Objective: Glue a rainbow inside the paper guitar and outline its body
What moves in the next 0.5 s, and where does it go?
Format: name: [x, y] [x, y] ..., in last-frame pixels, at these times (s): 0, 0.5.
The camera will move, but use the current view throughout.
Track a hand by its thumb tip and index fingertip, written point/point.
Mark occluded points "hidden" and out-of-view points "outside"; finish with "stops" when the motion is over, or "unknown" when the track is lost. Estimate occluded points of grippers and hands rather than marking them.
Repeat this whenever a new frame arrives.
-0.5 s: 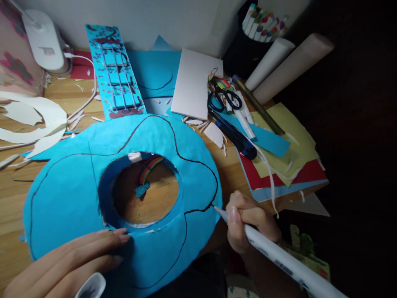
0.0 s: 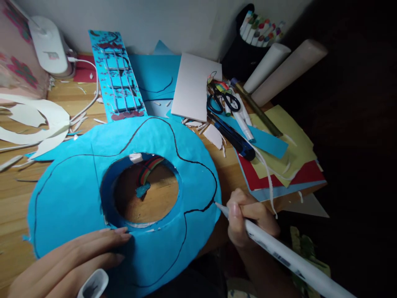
white marker pen: [277, 241] [275, 225]

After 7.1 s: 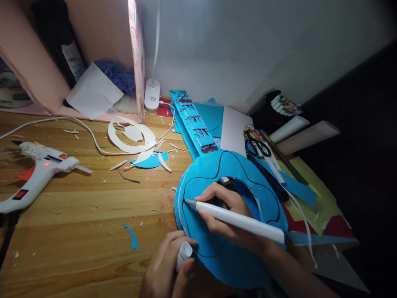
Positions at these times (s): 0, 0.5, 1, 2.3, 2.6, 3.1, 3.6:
white marker pen: [237, 220] [237, 218] [239, 220] [243, 222] [260, 226] [259, 256] [262, 256]
white marker cap: hidden [184, 254] [183, 254] [178, 253] [173, 252] [166, 241] [166, 241]
right hand: [203, 212]/[201, 208] [204, 214]/[203, 211] [207, 218]/[204, 214] [210, 230]/[208, 226] [216, 226]/[214, 220] [214, 248]/[211, 242] [216, 253]/[213, 248]

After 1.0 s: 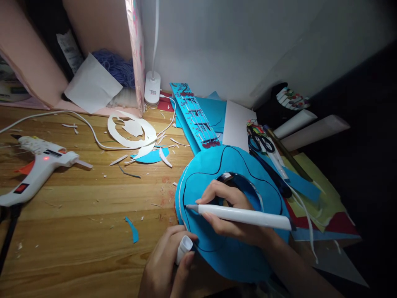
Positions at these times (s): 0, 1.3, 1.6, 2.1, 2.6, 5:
blue paper guitar: [223, 180] [224, 181] [223, 180] [226, 185] [225, 187] [241, 192]
white marker pen: [241, 216] [245, 218] [262, 223] [261, 253] [264, 252] [342, 293]
white marker cap: [184, 248] [178, 248] [174, 246] [167, 236] [167, 236] outside
left hand: [192, 252]/[199, 242] [183, 247]/[194, 244] [181, 242]/[189, 242] [170, 227]/[182, 241] [168, 227]/[182, 242] outside
right hand: [207, 213]/[205, 209] [211, 226]/[209, 221] [217, 221]/[215, 215] [215, 243]/[212, 238] [217, 248]/[214, 243] [285, 248]/[286, 234]

